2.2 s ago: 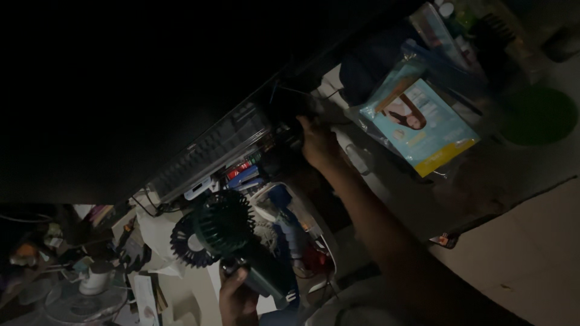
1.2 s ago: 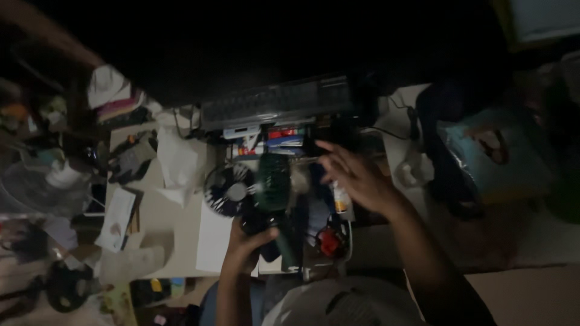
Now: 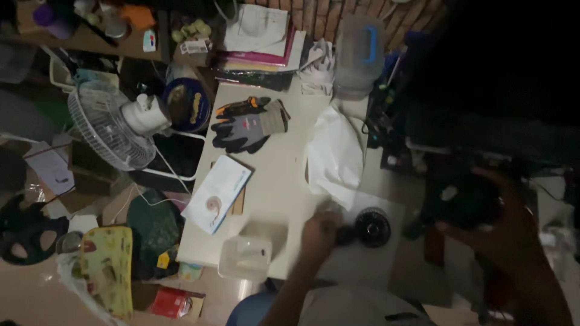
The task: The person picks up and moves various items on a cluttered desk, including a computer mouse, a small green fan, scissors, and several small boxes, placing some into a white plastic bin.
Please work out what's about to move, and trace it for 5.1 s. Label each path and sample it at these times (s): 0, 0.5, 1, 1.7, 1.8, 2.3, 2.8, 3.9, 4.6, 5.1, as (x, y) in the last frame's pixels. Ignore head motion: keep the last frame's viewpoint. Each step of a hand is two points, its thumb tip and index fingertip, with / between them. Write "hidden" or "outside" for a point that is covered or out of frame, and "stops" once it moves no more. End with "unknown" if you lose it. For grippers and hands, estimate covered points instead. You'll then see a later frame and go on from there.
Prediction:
green handheld fan: (456, 204) (431, 195) (430, 190) (422, 179) (422, 180) (423, 178) (423, 180) (426, 192) (428, 211) (424, 205)
bunch of blue, green and gray brushes: hidden hidden hidden hidden hidden hidden hidden (293, 96) (293, 177) (292, 170)
left hand: (333, 218)/(337, 219) (356, 105)/(362, 69) (386, 70)/(391, 56) (403, 50)/(401, 34) (404, 53)/(402, 40) (408, 62)/(411, 50) (404, 48)/(401, 27) (299, 73)/(291, 72) (301, 148)/(294, 147) (287, 139)/(284, 134)
right hand: (436, 228)/(475, 168) (420, 217)/(456, 166) (423, 210)/(453, 167) (414, 200)/(438, 153) (413, 199)/(440, 154) (412, 197)/(440, 152) (412, 201)/(439, 153) (412, 217)/(438, 163) (414, 241)/(441, 180) (410, 234)/(436, 174)

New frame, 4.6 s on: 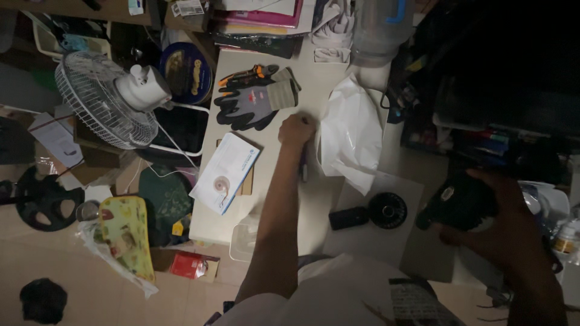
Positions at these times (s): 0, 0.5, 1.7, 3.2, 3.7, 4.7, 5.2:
green handheld fan: (456, 204) (452, 198) (446, 180) (459, 222) (433, 211) (431, 198) (427, 195)
left hand: (313, 125)/(306, 123) (299, 117)/(296, 110) (401, 42)/(404, 27) (387, 108)/(443, 119) (416, 170)/(427, 149) (442, 47)/(439, 46) (424, 62)/(418, 61)
right hand: (437, 236)/(474, 170) (434, 228)/(469, 163) (433, 206)/(462, 150) (457, 236)/(471, 186) (430, 230)/(435, 191) (422, 209)/(429, 183) (415, 205)/(425, 180)

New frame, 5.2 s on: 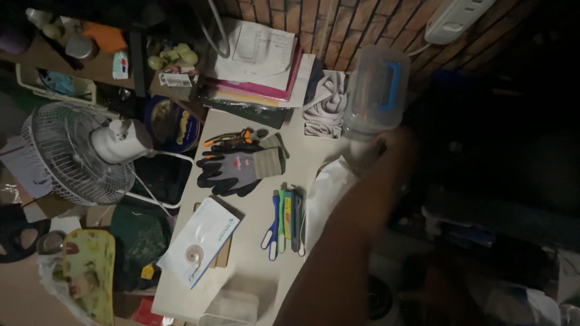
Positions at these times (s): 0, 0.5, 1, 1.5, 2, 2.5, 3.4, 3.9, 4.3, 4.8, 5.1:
left hand: (413, 138)/(407, 135) (411, 143)/(403, 138) (413, 141)/(403, 133) (412, 141)/(403, 134) (411, 141)/(399, 135) (406, 142)/(394, 138) (409, 145)/(400, 143) (402, 146)/(396, 145) (398, 143)/(394, 144) (392, 154)/(385, 146) (404, 139)/(398, 141)
right hand: (400, 291)/(412, 259) (402, 292)/(423, 277) (404, 294)/(419, 281) (402, 293)/(414, 263) (403, 296)/(418, 259) (400, 296)/(414, 260) (402, 297)/(417, 263) (403, 298)/(416, 265) (406, 302)/(421, 267) (405, 296)/(420, 259) (405, 296)/(420, 258)

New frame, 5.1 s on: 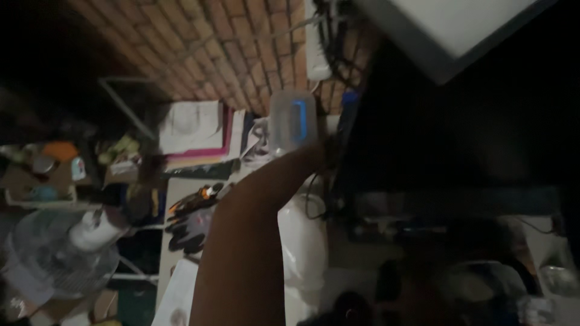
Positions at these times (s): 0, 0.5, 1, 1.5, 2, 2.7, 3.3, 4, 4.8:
green handheld fan: (390, 285) (391, 288) (390, 290) (390, 292) (389, 292) (390, 290) (380, 276) (376, 274) (368, 290)
black mesh pen holder with markers: hidden hidden hidden hidden hidden hidden (339, 156) (340, 159) (274, 173)
left hand: (345, 153)/(342, 156) (339, 131)/(350, 146) (343, 137)/(350, 147) (346, 140)/(353, 150) (349, 141)/(356, 151) (361, 144)/(359, 152) (340, 176)/(337, 178) (337, 161)/(340, 163) (294, 183)/(260, 180)
right hand: (376, 300)/(386, 259) (377, 299)/(389, 259) (378, 300)/(387, 258) (378, 302)/(386, 260) (378, 303)/(389, 266) (373, 296)/(382, 260) (362, 281)/(381, 248) (360, 276)/(392, 247) (357, 274)/(368, 245)

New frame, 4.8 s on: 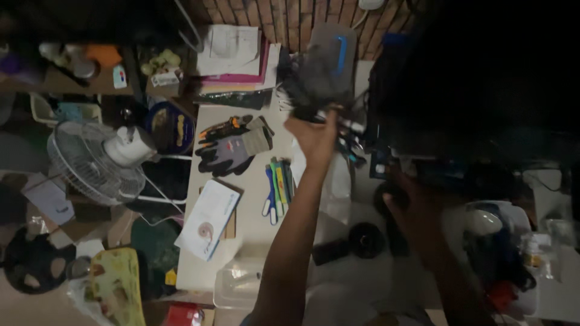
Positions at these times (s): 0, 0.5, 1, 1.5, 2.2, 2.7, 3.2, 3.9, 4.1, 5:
black mesh pen holder with markers: (315, 100) (281, 123) (274, 123) (283, 123) (261, 128) (259, 126) (336, 189) (351, 211) (348, 209) (344, 212)
thin black cable: (359, 101) (359, 101) (363, 107) (351, 119) (344, 121) (342, 134) (339, 147) stops
left hand: (335, 110)/(299, 108) (306, 122)/(271, 137) (299, 119)/(268, 139) (305, 121)/(272, 131) (280, 123)/(255, 141) (275, 129)/(253, 141) (345, 218)/(316, 186) (371, 241)/(335, 210) stops
right hand: (384, 199)/(396, 175) (363, 164)/(363, 125) (373, 130)/(356, 114) (362, 111)/(356, 84) (332, 147)/(333, 133) (365, 156)/(368, 154) (390, 200)/(389, 187) (358, 234)/(342, 215) (359, 221)/(360, 200) (324, 228)/(332, 192)

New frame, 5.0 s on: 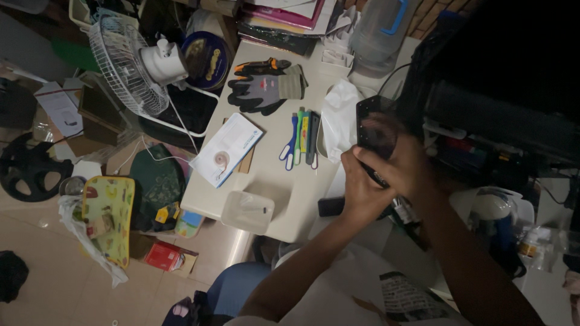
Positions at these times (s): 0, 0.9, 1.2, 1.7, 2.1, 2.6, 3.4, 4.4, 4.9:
green handheld fan: (405, 184) (405, 184) (405, 184) (405, 184) (405, 184) hidden hidden (404, 185) (436, 163)
black mesh pen holder with markers: (378, 145) (340, 187) (339, 195) (340, 200) (340, 199) (332, 180) (332, 169) (287, 175) (329, 172)
left hand: (397, 180)/(367, 148) (314, 164)/(335, 162) (315, 169)/(330, 171) (318, 171)/(332, 172) (315, 171)/(331, 176) (300, 151)/(318, 151) (300, 137)/(316, 141) (251, 145)/(264, 147) (299, 132)/(321, 141)
right hand: (358, 151)/(372, 122) (330, 180)/(336, 188) (321, 203)/(330, 190) (322, 211)/(327, 194) (334, 211)/(338, 201) (383, 199)/(392, 153) (369, 205)/(365, 191) (396, 205)/(410, 194) (417, 185)/(428, 166)

